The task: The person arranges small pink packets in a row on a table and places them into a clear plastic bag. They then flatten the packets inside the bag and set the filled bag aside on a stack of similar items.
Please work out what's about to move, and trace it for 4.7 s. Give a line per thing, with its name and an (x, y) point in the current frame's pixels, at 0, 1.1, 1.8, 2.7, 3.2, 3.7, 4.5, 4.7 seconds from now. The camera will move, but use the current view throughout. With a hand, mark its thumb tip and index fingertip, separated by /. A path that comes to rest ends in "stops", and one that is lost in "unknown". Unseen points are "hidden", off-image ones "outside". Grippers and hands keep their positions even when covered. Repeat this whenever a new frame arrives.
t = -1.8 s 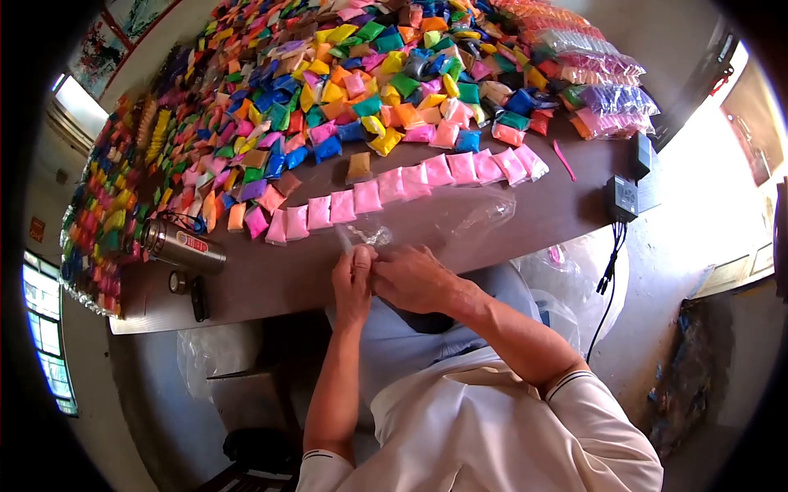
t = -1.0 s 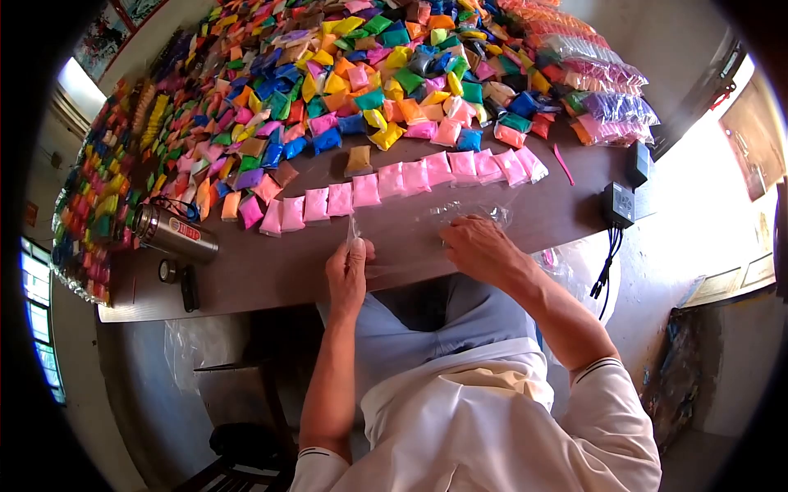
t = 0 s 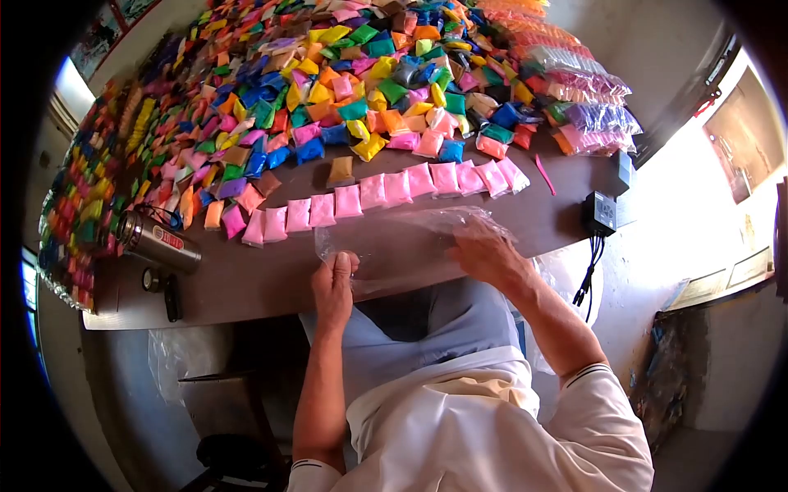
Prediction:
clear plastic bag: (406, 248) (421, 235) (417, 239) (415, 239) (414, 240) (415, 242) (379, 245) (396, 232)
small pink packet: (512, 175) (512, 175) (511, 173) (505, 168) (486, 170) (492, 163) (408, 239) (392, 258)
small pink packet: (492, 178) (492, 178) (492, 178) (492, 178) (492, 178) (485, 169) (395, 249) (382, 267)
right hand: (456, 254)/(459, 247) (371, 280)/(376, 277) (520, 188)/(508, 168) (520, 184)/(510, 168) (504, 189)/(496, 164) (504, 170)/(502, 150) (415, 243)/(424, 231) (402, 256)/(403, 245)

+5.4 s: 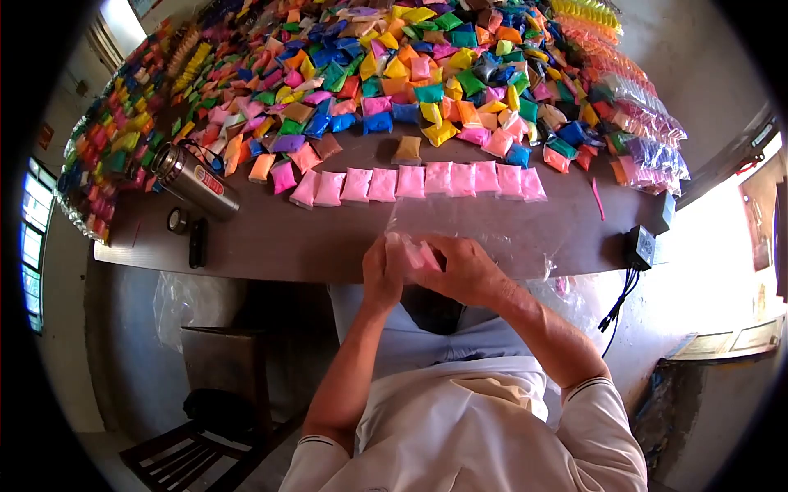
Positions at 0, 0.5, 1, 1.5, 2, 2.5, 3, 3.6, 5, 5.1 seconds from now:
clear plastic bag: (474, 234) (471, 232) (475, 238) (475, 240) (480, 239) (477, 241) (483, 246) (481, 243) (462, 238) (468, 235)
small pink packet: (414, 255) (411, 256) (411, 254) (412, 256) (417, 264) (421, 264) (425, 269) (417, 263) (406, 270) (404, 271)
small pink packet: (532, 184) (532, 184) (532, 184) (532, 184) (532, 184) (532, 184) (532, 184) (535, 179) (498, 251) (469, 254)
small pink packet: (510, 180) (510, 180) (510, 180) (510, 180) (510, 180) (510, 180) (510, 180) (510, 180) (477, 263) (452, 260)
right hand: (415, 271)/(413, 239) (420, 285)/(409, 249) (411, 277)/(414, 234) (413, 282)/(417, 239) (411, 284)/(418, 246) (413, 278)/(417, 263) (588, 184)/(586, 175) (550, 184)/(543, 163) (504, 265)/(506, 244) (465, 264)/(470, 248)

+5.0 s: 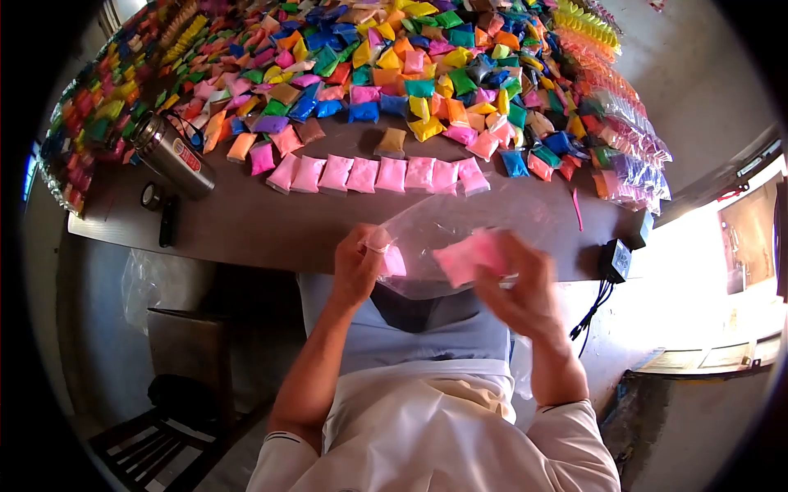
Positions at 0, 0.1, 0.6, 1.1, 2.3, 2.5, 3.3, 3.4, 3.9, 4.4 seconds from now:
clear plastic bag: (441, 236) (447, 233) (446, 238) (453, 233) (460, 239) (459, 239) (453, 233) (442, 228) stops
small pink packet: (480, 251) (448, 252) (415, 260) (418, 264) (415, 260) (415, 260) (414, 255) (413, 253) hidden hidden
small pink packet: (457, 262) (430, 257) (403, 260) (408, 261) (403, 260) (404, 260) (402, 255) (399, 252) hidden hidden
small pink packet: (472, 176) (472, 176) (472, 176) (472, 176) (473, 166) (456, 171) (569, 211) (514, 249) (438, 244) (434, 254)
small pink packet: (445, 177) (445, 177) (445, 177) (445, 177) (445, 177) (445, 177) (547, 220) (486, 258) (423, 248) (422, 252)
left hand: (383, 235)/(386, 234) (384, 237)/(386, 237) (382, 235)/(387, 234) (389, 238)/(389, 235) (383, 236)/(384, 238) (384, 236)/(384, 237) (374, 232)/(382, 237) stops
right hand: (485, 266)/(488, 245) (443, 262)/(449, 246) (414, 284)/(423, 257) (422, 283)/(431, 257) (474, 179)/(473, 154) (458, 192)/(451, 157) (557, 228)/(554, 190) (503, 262)/(505, 231) (433, 242)/(447, 237) (440, 244)/(445, 253)

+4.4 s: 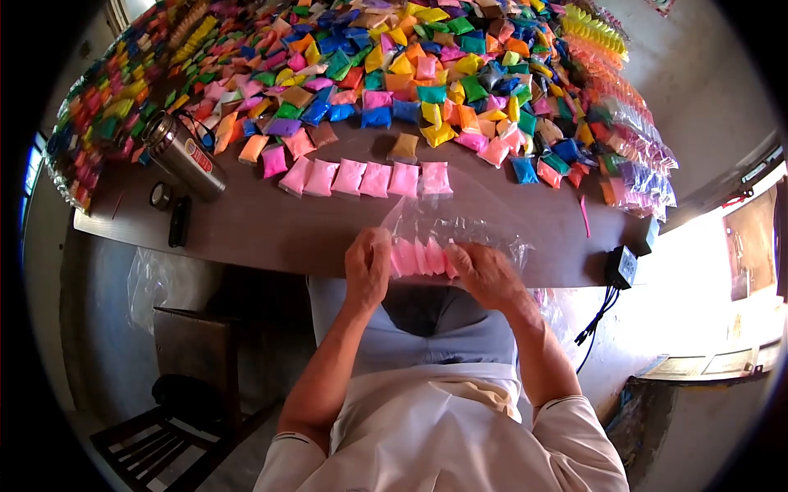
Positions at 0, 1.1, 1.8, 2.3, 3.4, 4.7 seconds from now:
small pink packet: (435, 178) (435, 178) (427, 170) (396, 171) (466, 252) (464, 258)
small pink packet: (404, 180) (404, 180) (404, 180) (404, 180) (450, 254) (457, 255)
right hand: (453, 249)/(457, 258) (472, 122)/(470, 122) (445, 183)/(434, 164) (406, 200)/(403, 165) (467, 250)/(474, 257) (483, 202)/(478, 197)

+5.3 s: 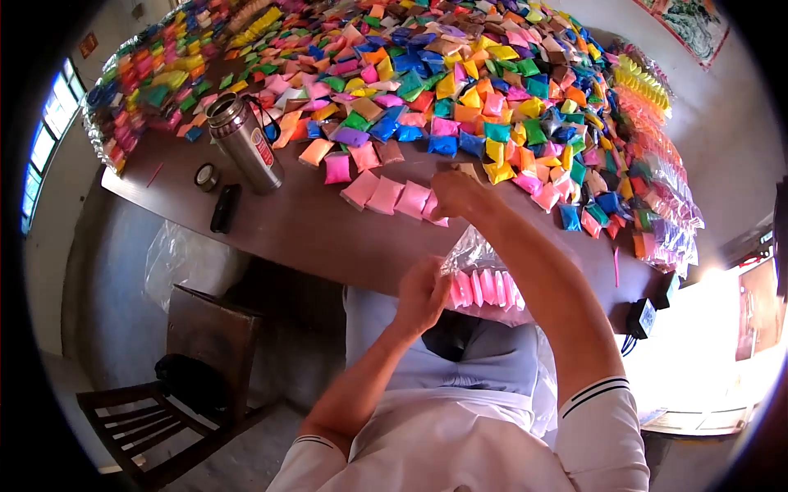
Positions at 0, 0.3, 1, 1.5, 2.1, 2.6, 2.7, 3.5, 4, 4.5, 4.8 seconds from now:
clear plastic bag: (480, 273) (483, 276) (479, 286) (504, 271) (496, 268) (499, 271) (499, 271) (472, 281) (517, 248) (513, 254) (505, 274)
small pink packet: (435, 209) (434, 208) (407, 198) (536, 192) (536, 287) (533, 287) (537, 286) hidden hidden hidden (539, 284)
small pink packet: (412, 199) (412, 199) (412, 199) (514, 201) (520, 292) (519, 293) (524, 292) hidden hidden hidden (527, 290)
small pink packet: (385, 196) (385, 196) (385, 196) (385, 196) (385, 196) (385, 196) (385, 196) (374, 198) (358, 183) (359, 181) (502, 175)
small pink packet: (361, 189) (361, 189) (361, 189) (361, 189) (361, 189) (361, 189) (361, 189) (361, 189) (361, 189) (354, 188) (476, 187)
right hand: (436, 218)/(444, 200) (441, 221)/(445, 205) (404, 216)/(412, 192) (519, 211)/(519, 179) (535, 291)/(544, 288) (534, 290)/(540, 297) (545, 291)/(546, 297) (383, 206)/(381, 193) (358, 195)/(367, 175) (354, 191)/(364, 163) (490, 210)/(474, 158)

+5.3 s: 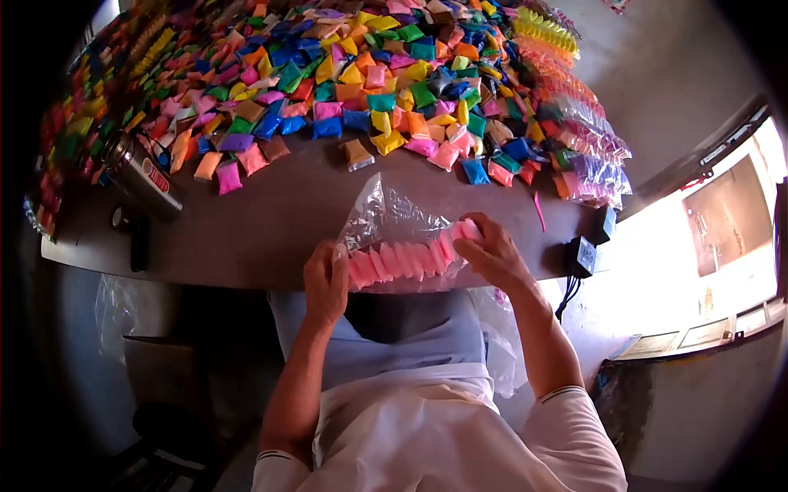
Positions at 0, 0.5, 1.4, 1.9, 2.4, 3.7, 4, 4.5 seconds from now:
clear plastic bag: (400, 240) (408, 242) (411, 242) (410, 242) (396, 230) (403, 221) (386, 227) (371, 230)
small pink packet: (468, 232) (465, 240) (465, 249) (466, 246) (460, 231) hidden hidden hidden
left hand: (342, 250)/(347, 256) (343, 253)/(344, 251) (339, 253)/(345, 255) (337, 246)/(344, 252) (333, 205)/(337, 231) (350, 197)/(348, 202) (342, 198)/(345, 203) (341, 200)/(343, 209)
right hand: (459, 243)/(462, 224) (462, 238)/(472, 246) (477, 245)/(478, 244) (479, 275)/(477, 224) (464, 237)/(461, 226) (432, 242)/(431, 198) (421, 252)/(408, 213) (391, 245)/(381, 214)

